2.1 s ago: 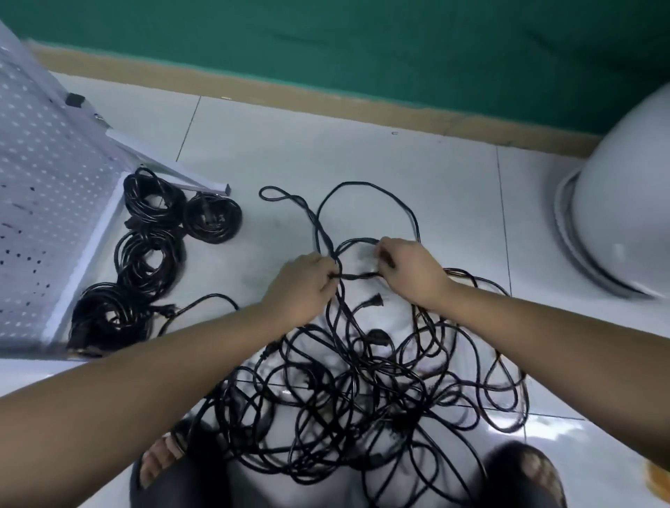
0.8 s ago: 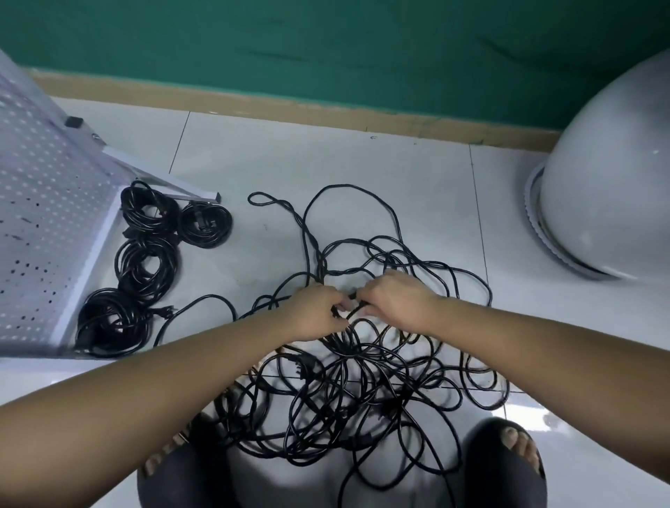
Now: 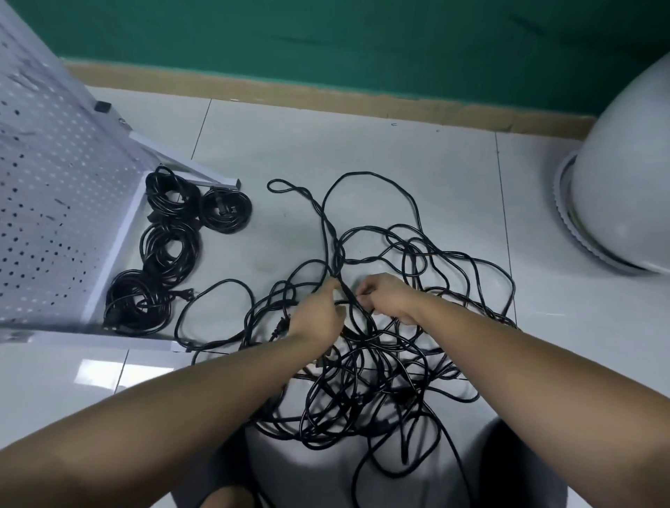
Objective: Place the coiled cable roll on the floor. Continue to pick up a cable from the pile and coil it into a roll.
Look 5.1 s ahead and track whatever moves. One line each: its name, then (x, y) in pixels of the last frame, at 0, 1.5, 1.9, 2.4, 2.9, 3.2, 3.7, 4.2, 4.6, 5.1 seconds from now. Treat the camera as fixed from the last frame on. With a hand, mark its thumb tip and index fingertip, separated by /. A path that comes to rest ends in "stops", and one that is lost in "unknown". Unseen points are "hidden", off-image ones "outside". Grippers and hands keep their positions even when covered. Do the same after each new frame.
black power cable: (351, 309) (471, 258) hidden hidden hidden hidden hidden hidden hidden hidden
tangled pile of black cables: (361, 361) (418, 454) stops
left hand: (337, 305)/(336, 288) (443, 284)/(402, 268) unknown
right hand: (366, 302)/(357, 301) (476, 162)/(444, 221) unknown

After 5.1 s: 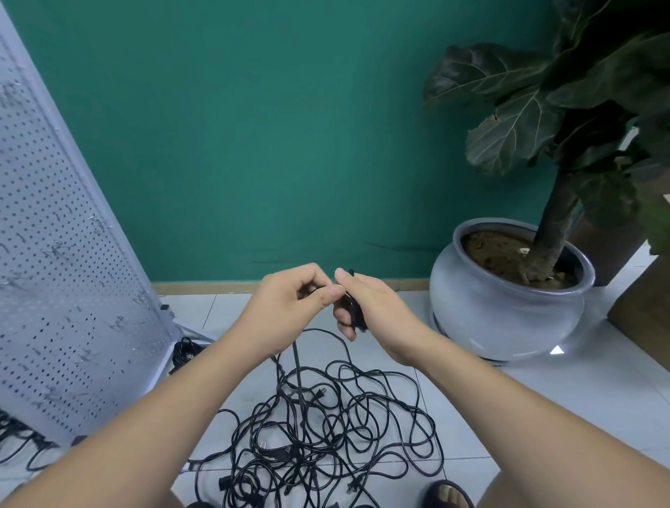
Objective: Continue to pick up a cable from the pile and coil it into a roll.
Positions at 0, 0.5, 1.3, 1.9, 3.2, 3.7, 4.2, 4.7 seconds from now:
black power cable: (353, 302) (339, 319) (395, 250) (348, 307) (335, 261) (332, 323) (338, 291) (368, 273)
left hand: (339, 287)/(328, 300) (336, 288)/(329, 288) (362, 345)/(356, 371) (330, 291)/(324, 313) (351, 330)/(338, 357) (326, 302)/(308, 303) (319, 322)/(320, 342) (298, 300)/(303, 310)
right hand: (340, 271)/(344, 299) (325, 273)/(340, 322) (380, 212)/(394, 248) (338, 261)/(343, 309) (302, 267)/(325, 279) (299, 277)/(320, 319) (317, 282)/(348, 298) (347, 256)/(370, 273)

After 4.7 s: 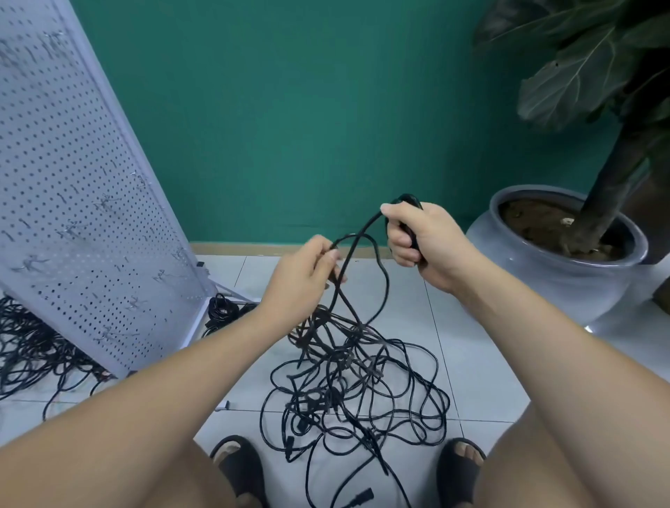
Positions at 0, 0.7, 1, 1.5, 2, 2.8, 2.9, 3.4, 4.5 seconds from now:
black power cable: (406, 228) (359, 272) (354, 291) (359, 281) (364, 287) (366, 293) (363, 294) (363, 280) (387, 198)
tangled pile of black cables: (348, 382) (352, 398) (344, 402) (354, 406) stops
left hand: (333, 254)/(338, 265) (341, 233)/(354, 221) (340, 248)/(352, 253) (348, 313)/(361, 260) (340, 285)/(358, 275) (349, 276)/(351, 282) (348, 275)/(350, 282) (345, 276)/(347, 289) (387, 294)/(382, 307)
right hand: (385, 211)/(408, 228) (349, 280)/(360, 281) (344, 274)/(347, 292) (343, 222)/(353, 273) (377, 302)/(364, 292) (356, 265)/(350, 286) (344, 284)/(348, 297) (350, 284)/(353, 280) (362, 189)/(373, 219)

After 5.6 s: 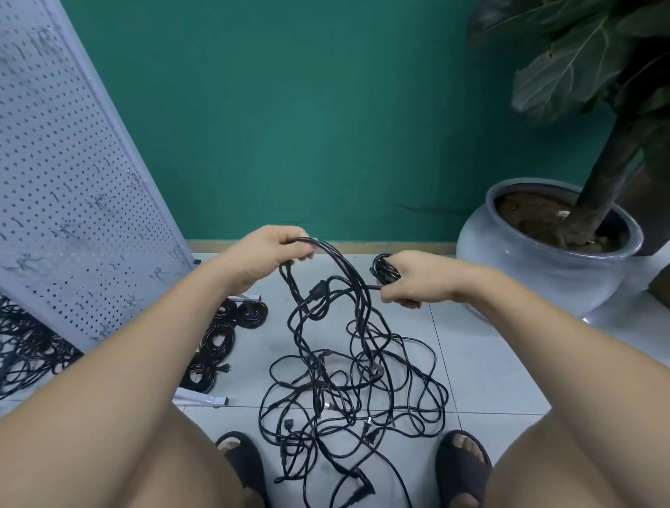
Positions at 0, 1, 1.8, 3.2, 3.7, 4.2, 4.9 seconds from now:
black power cable: (385, 271) (380, 268) (352, 299) (349, 292) (348, 301) (316, 264) (349, 274)
tangled pile of black cables: (345, 377) (347, 383) (346, 394) stops
left hand: (316, 249)/(310, 261) (334, 253)/(351, 254) (349, 275)/(333, 283) (335, 295)/(338, 285) (330, 303)/(336, 294) (306, 264)/(303, 258) (331, 266)/(353, 234)
right hand: (389, 298)/(397, 294) (371, 288)/(377, 284) (348, 321)/(336, 310) (356, 273)/(357, 285) (371, 284)/(381, 259) (391, 304)/(406, 266) (374, 276)/(350, 272)

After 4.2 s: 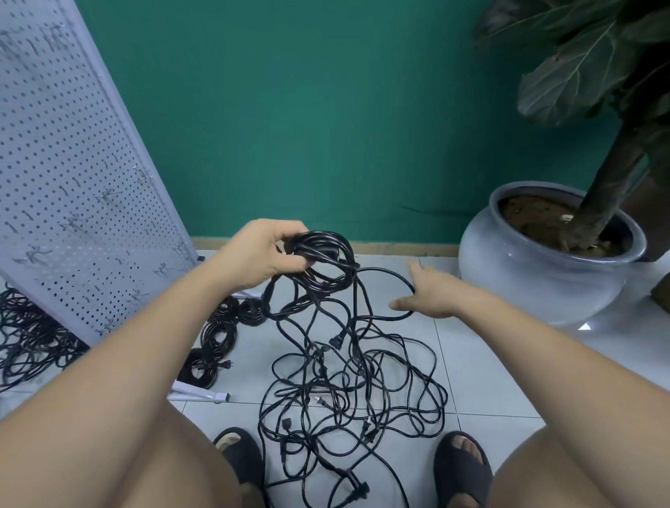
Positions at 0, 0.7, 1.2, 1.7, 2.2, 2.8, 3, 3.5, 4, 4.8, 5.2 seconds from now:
black power cable: (320, 262) (353, 272) (352, 282) (365, 295) (388, 268) (384, 276) (377, 287) (352, 301) (351, 299) (337, 283) (338, 283)
tangled pile of black cables: (351, 393) (349, 395) (352, 403) (352, 403) (349, 397) (352, 401) (352, 402) (344, 409) (344, 409) (347, 412) (346, 414)
left hand: (311, 261)/(308, 255) (335, 264)/(357, 233) (342, 272)/(342, 260) (353, 289)/(343, 257) (339, 274)/(338, 277) (347, 253)/(324, 254) (356, 261)/(333, 263) (371, 310)/(351, 257) (356, 296)/(335, 270) (326, 266)/(314, 270) (330, 265)/(320, 270)
right hand: (394, 303)/(409, 266) (377, 274)/(354, 270) (375, 234)/(359, 242) (350, 286)/(350, 277) (377, 260)/(377, 251) (372, 238)/(378, 255) (360, 259)/(375, 273) (344, 258)/(333, 270) (336, 266)/(341, 283) (370, 265)/(366, 250) (361, 236)/(346, 266)

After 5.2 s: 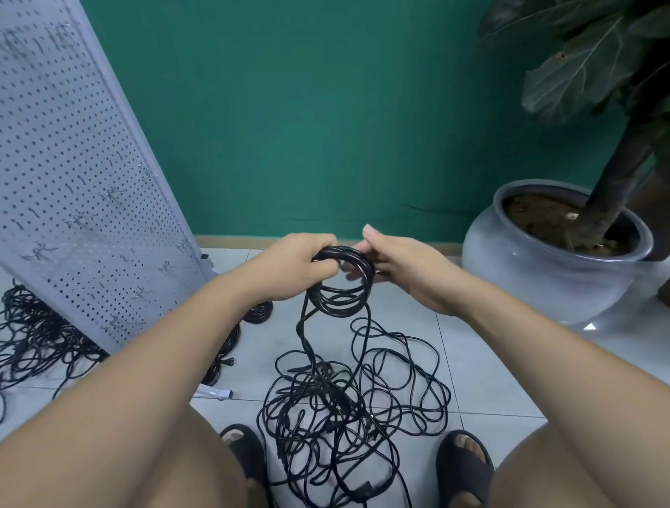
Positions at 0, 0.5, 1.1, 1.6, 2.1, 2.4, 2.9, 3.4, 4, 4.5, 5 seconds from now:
black power cable: (340, 281) (366, 281) (392, 240) (401, 246) (370, 293) (370, 277) (374, 262) (352, 301) (326, 315) (311, 295) (330, 291)
tangled pile of black cables: (349, 412) (349, 412) (350, 410) (351, 411) (349, 415) (349, 415) (351, 421) (347, 425) (346, 427) (349, 419) (352, 423)
left hand: (332, 263)/(322, 268) (346, 255)/(341, 253) (353, 312)/(355, 310) (332, 263)/(339, 262) (330, 254)/(327, 252) (351, 323)/(325, 345) (347, 342)/(366, 336) (336, 273)/(335, 295) (328, 293)/(332, 296) (310, 264)/(311, 267) (323, 267)/(330, 262)
right hand: (363, 234)/(348, 264) (357, 253)/(359, 273) (388, 211)/(400, 236) (394, 225)/(402, 244) (354, 269)/(365, 286) (361, 253)/(366, 272) (375, 235)/(375, 256) (340, 284)/(348, 298) (327, 349)/(318, 326) (376, 278)/(372, 282) (317, 313)/(331, 281)

